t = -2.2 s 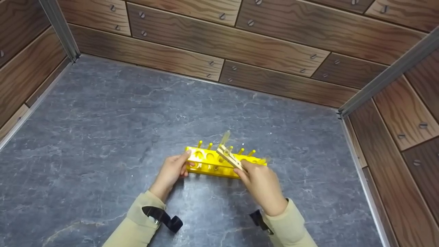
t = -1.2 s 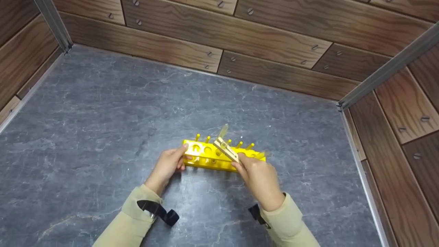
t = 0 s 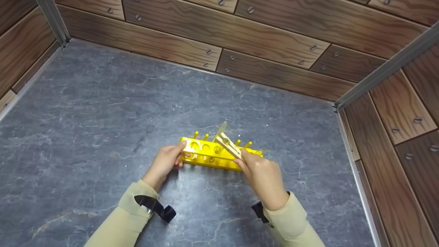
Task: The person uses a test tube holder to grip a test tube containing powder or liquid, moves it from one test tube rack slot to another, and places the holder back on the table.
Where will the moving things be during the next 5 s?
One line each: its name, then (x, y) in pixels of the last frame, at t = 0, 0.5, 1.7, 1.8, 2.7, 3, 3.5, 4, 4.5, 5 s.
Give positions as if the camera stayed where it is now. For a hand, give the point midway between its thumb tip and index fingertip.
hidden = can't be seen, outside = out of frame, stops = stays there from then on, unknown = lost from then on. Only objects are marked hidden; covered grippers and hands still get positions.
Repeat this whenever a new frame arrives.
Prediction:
wooden test tube holder: (231, 147) (235, 145) (246, 146) (247, 147) (259, 150) (263, 151) (266, 152) (272, 154) (275, 156) (279, 158)
right hand: (243, 163) (246, 161) (256, 159) (257, 160) (268, 161) (270, 162) (275, 163) (279, 165) (281, 168) (283, 169)

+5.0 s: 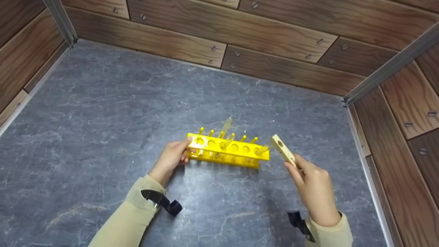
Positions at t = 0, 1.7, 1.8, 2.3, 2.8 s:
wooden test tube holder: (286, 152) (285, 162) (285, 161) (280, 166) (277, 169)
right hand: (290, 164) (290, 170) (290, 169) (285, 174) (283, 179)

